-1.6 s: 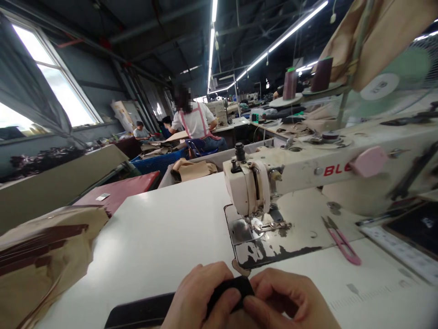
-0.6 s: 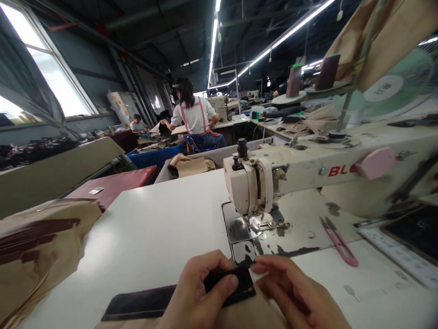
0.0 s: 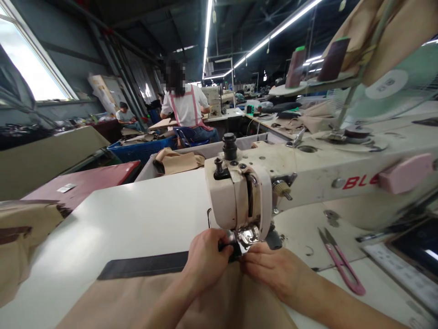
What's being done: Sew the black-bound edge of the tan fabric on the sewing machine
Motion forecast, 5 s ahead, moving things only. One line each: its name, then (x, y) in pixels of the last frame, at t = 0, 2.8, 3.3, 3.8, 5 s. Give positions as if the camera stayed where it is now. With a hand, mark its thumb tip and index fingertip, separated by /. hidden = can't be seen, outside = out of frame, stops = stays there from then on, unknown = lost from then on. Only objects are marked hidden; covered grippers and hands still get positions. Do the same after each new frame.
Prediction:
tan fabric piece with black-bound edge: (161, 300) outside (159, 302) (158, 259) (178, 319)
right hand: (250, 270)/(238, 275) outside unknown

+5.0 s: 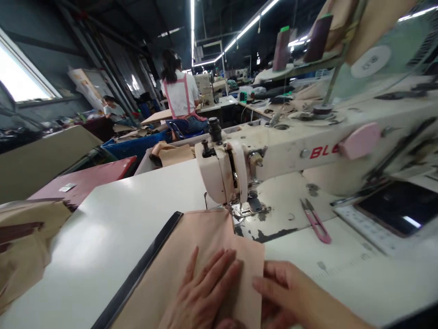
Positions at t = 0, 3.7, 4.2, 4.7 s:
tan fabric piece with black-bound edge: (183, 272) (202, 263) (192, 239) (185, 222)
left hand: outside/(239, 271) (205, 299)/(205, 262) unknown

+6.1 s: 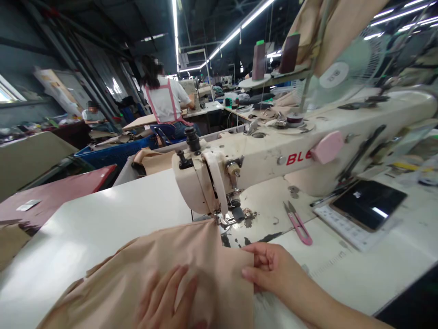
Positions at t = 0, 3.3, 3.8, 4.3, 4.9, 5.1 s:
tan fabric piece with black-bound edge: (157, 279) (146, 254) (148, 238) (145, 232) stops
right hand: (243, 276)/(238, 261) (235, 252)/(226, 263) (233, 239)/(219, 237) (239, 242)/(217, 237) stops

